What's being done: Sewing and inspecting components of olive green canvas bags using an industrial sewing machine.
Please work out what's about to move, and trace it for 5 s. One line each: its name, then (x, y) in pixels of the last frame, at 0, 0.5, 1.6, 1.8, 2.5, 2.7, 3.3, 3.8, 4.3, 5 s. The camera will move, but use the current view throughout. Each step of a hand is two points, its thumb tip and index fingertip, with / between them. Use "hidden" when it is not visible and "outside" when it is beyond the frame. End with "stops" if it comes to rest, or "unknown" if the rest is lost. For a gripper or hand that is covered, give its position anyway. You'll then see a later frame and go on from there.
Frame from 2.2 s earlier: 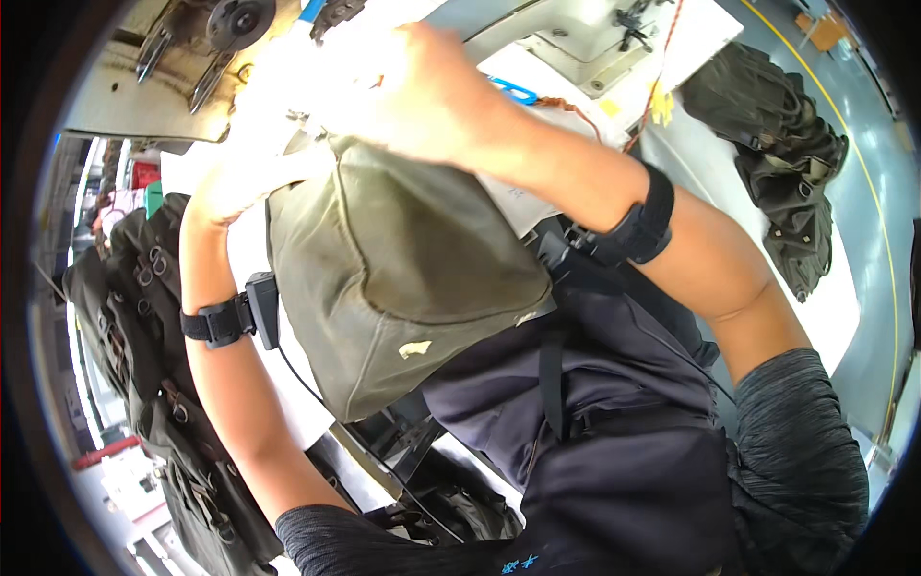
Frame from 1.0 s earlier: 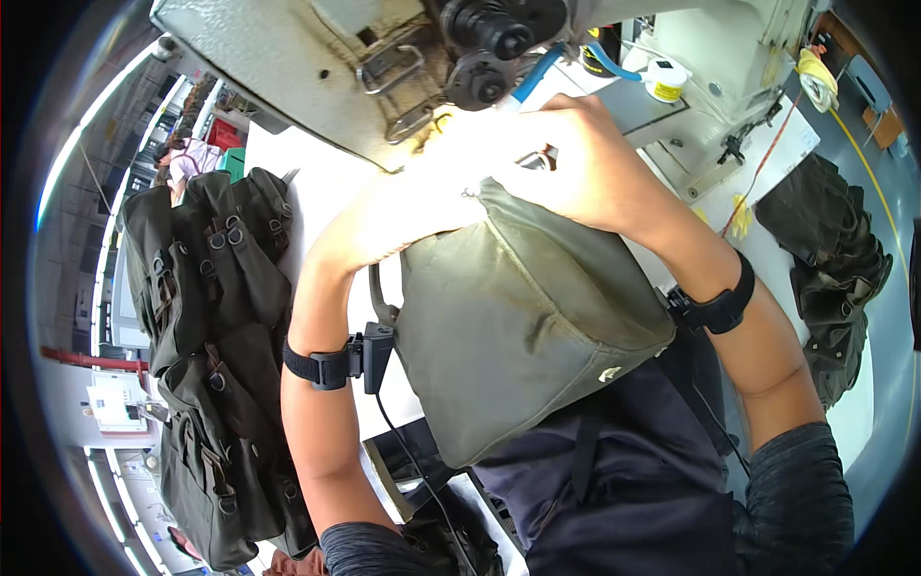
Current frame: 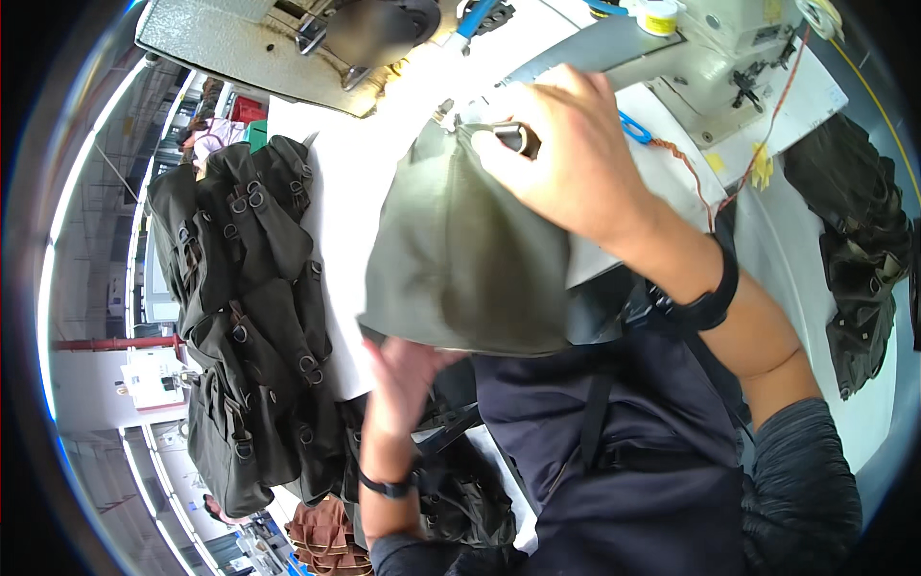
olive green canvas bag with handles: (468, 245) (398, 204) (390, 198) (387, 198) (383, 206) (387, 203) (393, 207) (403, 208) (407, 197) (399, 182)
left hand: (347, 327)/(431, 280) (403, 253)/(310, 225) (474, 230)/(458, 158) (469, 228)/(452, 156) (489, 236)/(458, 158) (492, 224)/(456, 158) (472, 182)/(451, 176) (467, 183)/(451, 186) (456, 165)/(446, 163) (437, 144)/(430, 136)
right hand: (486, 136)/(494, 113) (480, 210)/(483, 192) (480, 137)/(478, 172) (483, 151)/(477, 178) (497, 160)/(473, 159) (500, 165)/(482, 171) (489, 189)/(473, 188) (491, 185)/(470, 166) (490, 170)/(475, 157) (500, 162)/(492, 148)

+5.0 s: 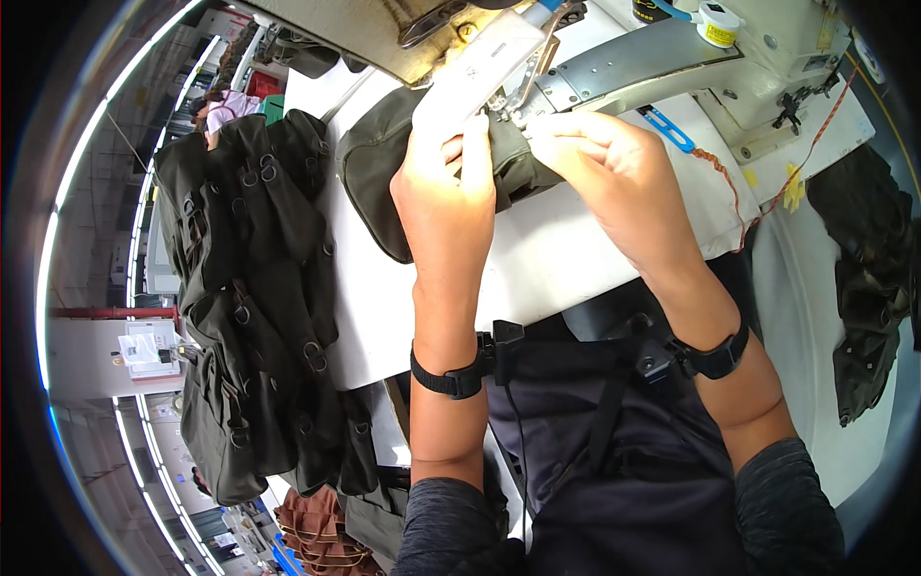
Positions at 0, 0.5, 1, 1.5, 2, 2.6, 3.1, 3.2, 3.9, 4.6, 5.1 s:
olive green canvas bag with handles: (432, 166) (433, 171) (433, 174) (429, 157) (429, 156) (429, 150) (428, 154) (426, 153) (427, 148) (425, 146) (467, 120)
left hand: (477, 128)/(468, 119) (479, 234)/(500, 160) (491, 224)/(514, 158) (490, 199)/(504, 143) (483, 202)/(505, 140) (479, 212)/(511, 133) (477, 213)/(511, 139) (481, 210)/(507, 140) (497, 202)/(512, 146) (555, 218)/(478, 134) (477, 160)/(492, 137)
right hand: (545, 155)/(536, 138) (540, 175)/(522, 178) (545, 157)/(527, 160) (540, 132)/(542, 154) (563, 97)/(558, 98) (538, 106)/(545, 99) (536, 103)/(543, 102) (537, 100)/(545, 94) (539, 102)/(542, 98) (539, 112)/(549, 108) (538, 89)/(542, 96)

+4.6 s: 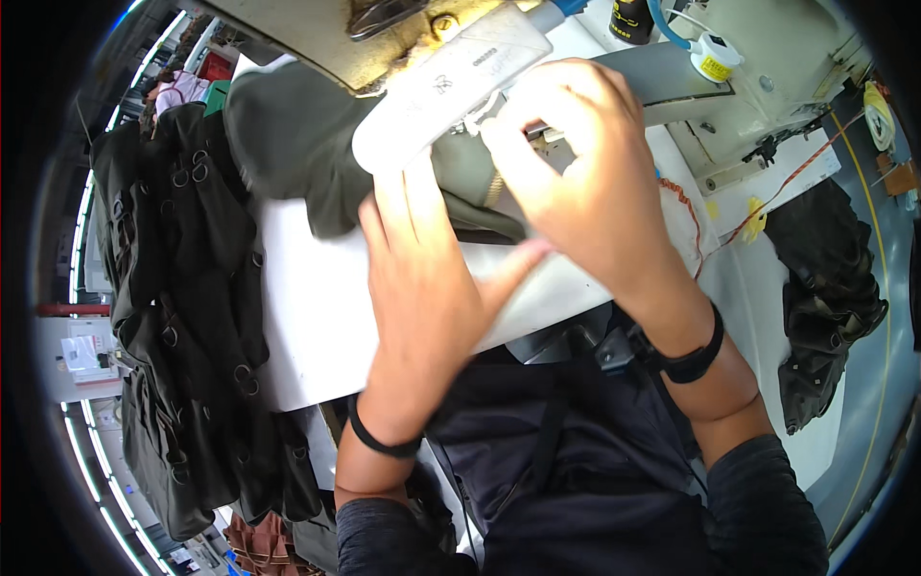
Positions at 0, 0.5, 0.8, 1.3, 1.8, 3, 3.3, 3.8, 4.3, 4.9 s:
olive green canvas bag with handles: (367, 158) (418, 131) (420, 121) (431, 133) (470, 128) (473, 122) (474, 124) (472, 130) stops
left hand: (505, 246)/(428, 148) (424, 178)/(445, 154) (405, 157)/(419, 133) (443, 197)/(461, 172) (449, 183)/(458, 163) (433, 181)/(440, 150) (418, 189)/(447, 156) (418, 197)/(459, 160) (423, 193)/(447, 158) (420, 199)/(456, 161)
right hand: (504, 131)/(516, 126) (510, 106)/(512, 114) (493, 102)/(531, 129) (494, 180)/(466, 190) (480, 177)/(472, 200) (472, 181)/(477, 200) (470, 179)/(466, 196) (469, 184)/(454, 205) (458, 190)/(445, 194) (461, 188)/(445, 189)

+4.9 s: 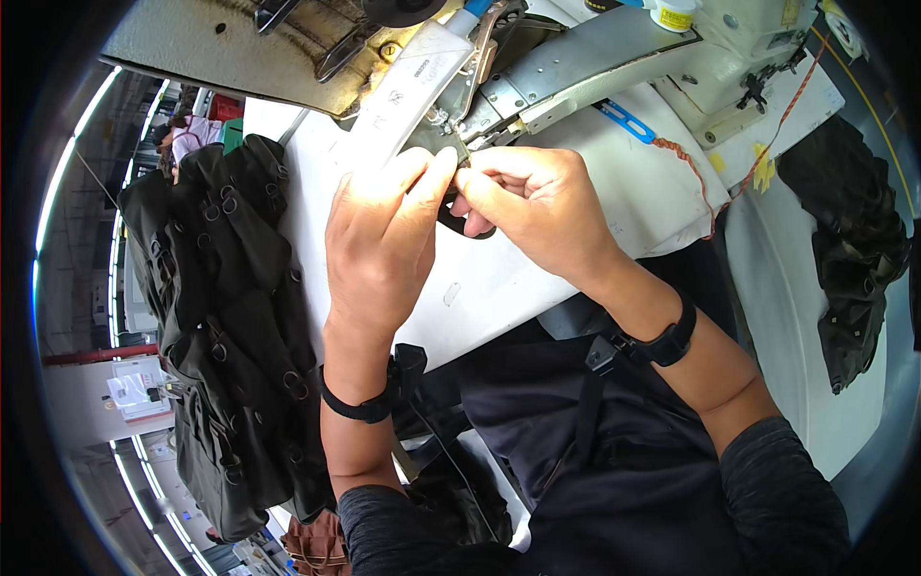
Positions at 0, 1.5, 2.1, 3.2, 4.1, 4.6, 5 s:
olive green canvas bag with handles: (453, 127) (414, 138) (411, 132) (428, 132) (357, 215) (344, 218) (380, 250)
left hand: (425, 195)/(447, 156) (458, 176)/(454, 170) (450, 158)/(444, 151) (389, 185)/(380, 127) (348, 284)/(348, 250) (266, 249)/(256, 221) (292, 233)/(309, 185)
right hand: (458, 179)/(447, 183) (471, 155)/(464, 159) (475, 165)/(474, 185) (489, 103)/(488, 115) (463, 92)/(474, 118) (454, 218)/(459, 214) (461, 227)/(450, 257)

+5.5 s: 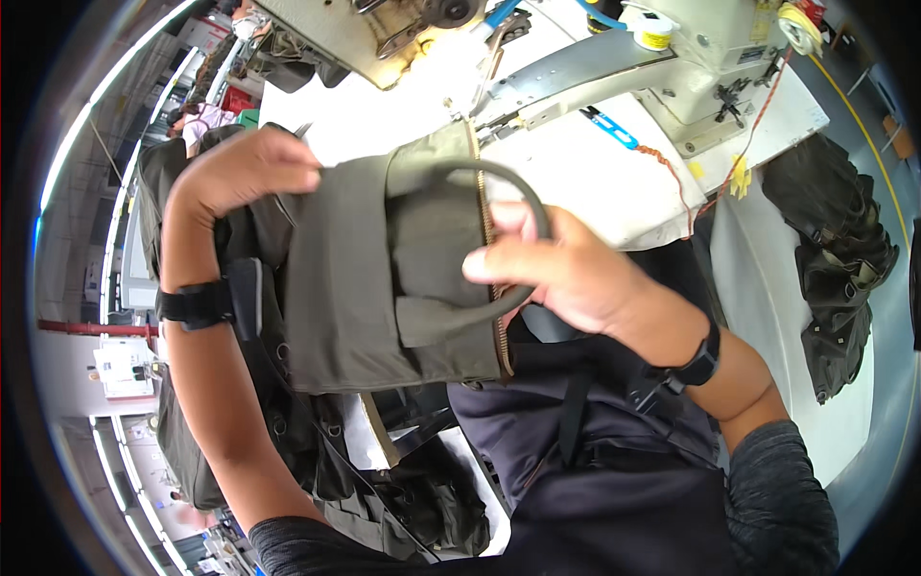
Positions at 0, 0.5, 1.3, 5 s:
olive green canvas bag with handles: (391, 266) (451, 284) (451, 267) (455, 257)
left hand: (319, 177)/(317, 180) (439, 149)/(441, 143) (446, 132)/(458, 127) (448, 123)/(467, 115)
right hand: (471, 260)/(448, 241) (594, 224)/(511, 229) (496, 164)/(503, 179) unknown

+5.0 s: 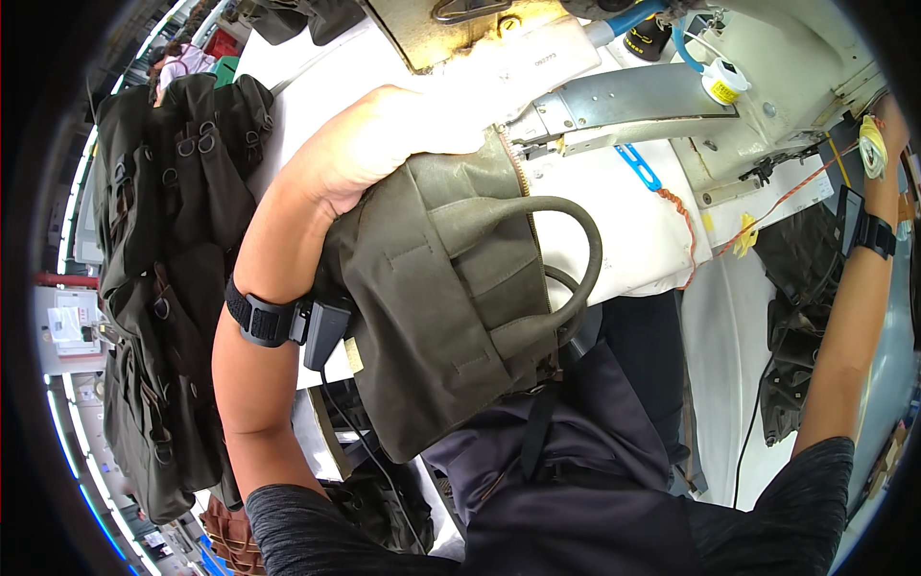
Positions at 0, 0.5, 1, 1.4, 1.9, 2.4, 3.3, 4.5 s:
olive green canvas bag with handles: (446, 288) (439, 293) (444, 295) (450, 291) (447, 313) (447, 303) (447, 289) (465, 328)
left hand: (467, 123)/(489, 115) (476, 140)/(507, 85) (480, 152)/(493, 149) (471, 147)/(482, 146) (457, 166)/(454, 158) (473, 176)/(459, 135) (476, 131)/(468, 107) (506, 361)/(522, 364)

